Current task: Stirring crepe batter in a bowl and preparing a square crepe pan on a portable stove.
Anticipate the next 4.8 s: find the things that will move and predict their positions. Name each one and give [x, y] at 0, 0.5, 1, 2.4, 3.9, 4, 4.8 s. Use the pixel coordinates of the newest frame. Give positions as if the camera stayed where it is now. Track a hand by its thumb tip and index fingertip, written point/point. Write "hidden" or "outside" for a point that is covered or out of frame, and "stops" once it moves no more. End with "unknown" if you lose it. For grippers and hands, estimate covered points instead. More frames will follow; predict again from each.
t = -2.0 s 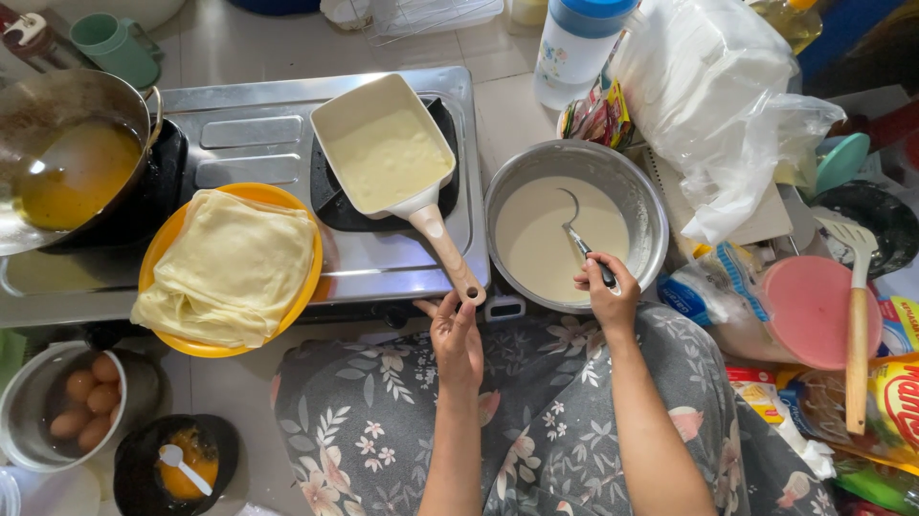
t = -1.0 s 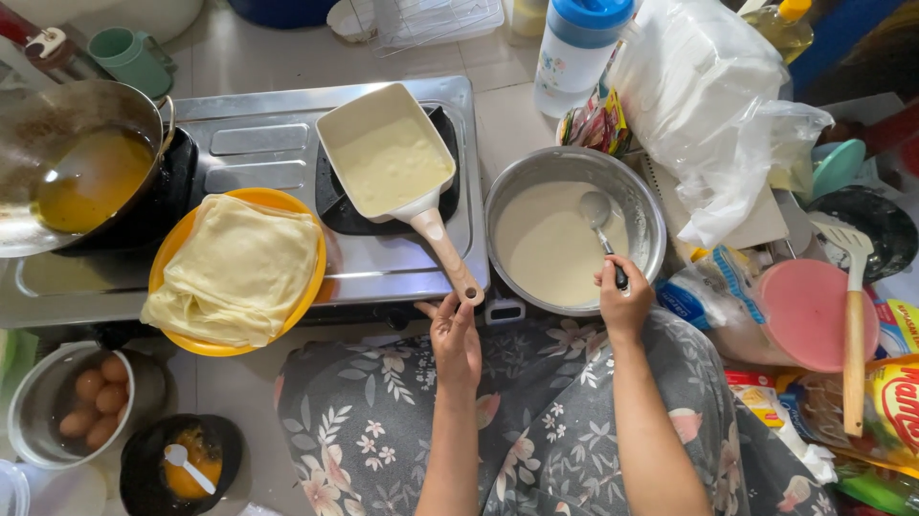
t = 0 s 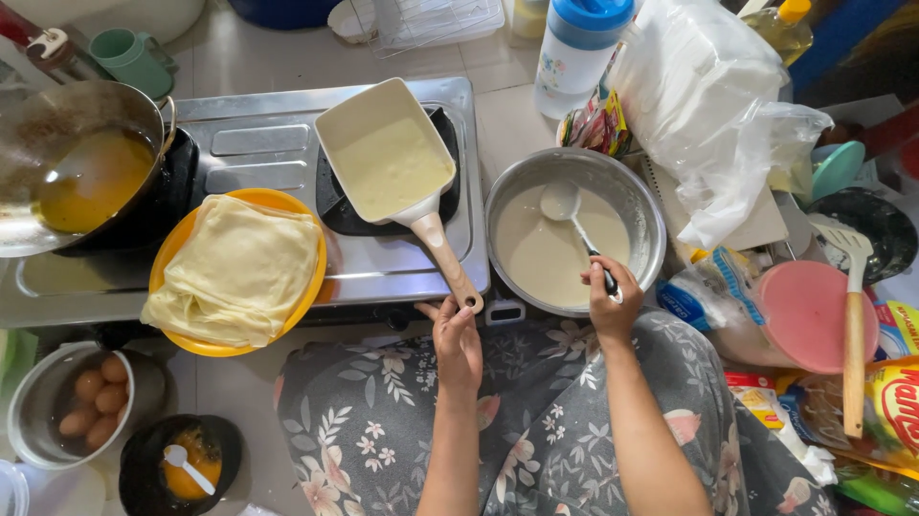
metal ladle with black handle: [582, 235] [572, 241] [556, 246] stops
right hand: [594, 264]/[589, 259] [585, 266]/[582, 261] [575, 269]/[572, 265] stops

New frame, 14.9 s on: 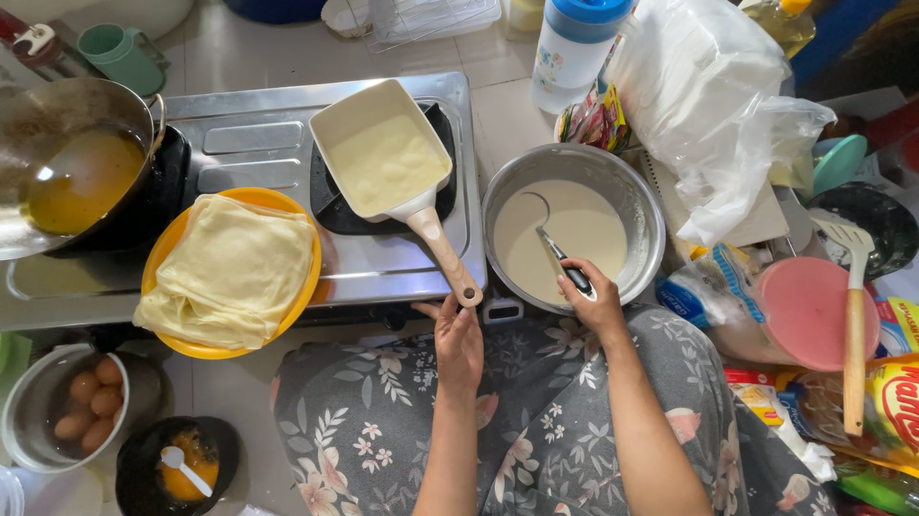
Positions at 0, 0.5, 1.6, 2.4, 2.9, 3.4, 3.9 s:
metal ladle with black handle: [550, 242] [549, 242] [548, 243] [560, 263] stops
left hand: [469, 308]/[461, 281] [459, 307]/[459, 285] [451, 300]/[447, 274] stops
right hand: [559, 277]/[563, 263] [559, 279]/[562, 264] [555, 281]/[560, 263] [574, 292]/[575, 284] stops

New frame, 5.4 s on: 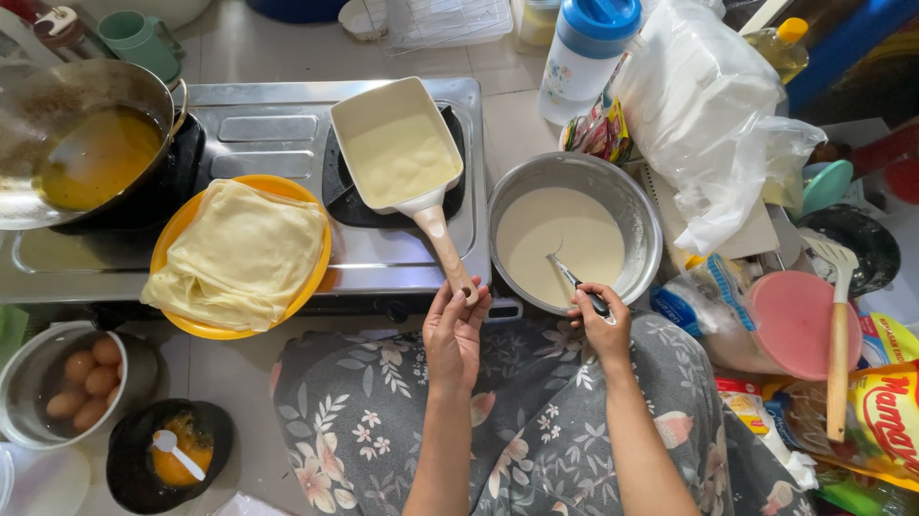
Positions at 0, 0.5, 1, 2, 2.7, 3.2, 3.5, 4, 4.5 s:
metal ladle with black handle: [561, 267] [561, 267] [561, 266] [563, 266] [566, 267] [595, 249] [567, 266] [559, 249] [568, 265]
right hand: [579, 291]/[579, 289] [579, 292]/[580, 289] [579, 291]/[579, 288] [580, 291]/[584, 284] [595, 289]/[584, 285] [602, 286]/[597, 280] [589, 291]/[580, 289] [578, 292]/[572, 286] [590, 288]/[582, 284]

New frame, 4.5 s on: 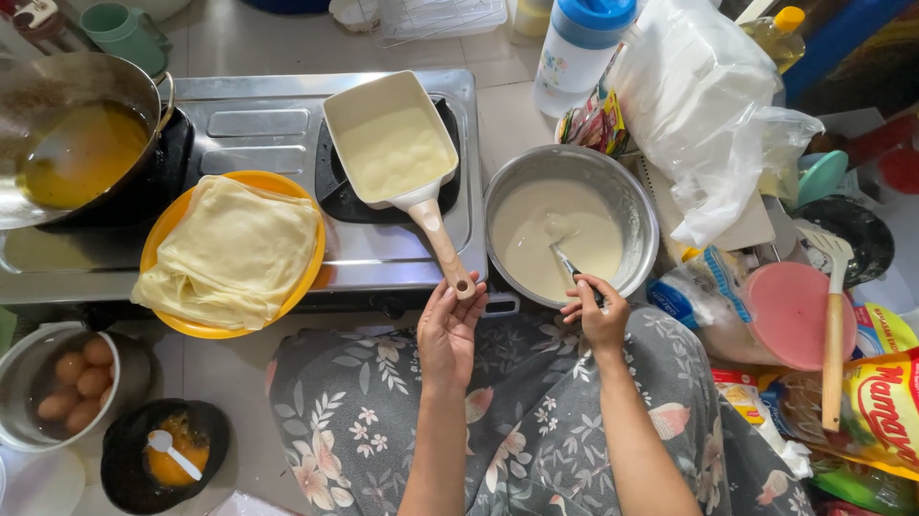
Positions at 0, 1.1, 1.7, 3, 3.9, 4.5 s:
metal ladle with black handle: [563, 258] [548, 260] [592, 249] [551, 256] [550, 256] [559, 253]
right hand: [585, 281]/[578, 277] [571, 286]/[563, 284] [604, 277]/[599, 268] [577, 283]/[570, 275] [576, 280]/[571, 276] [584, 280]/[577, 276]

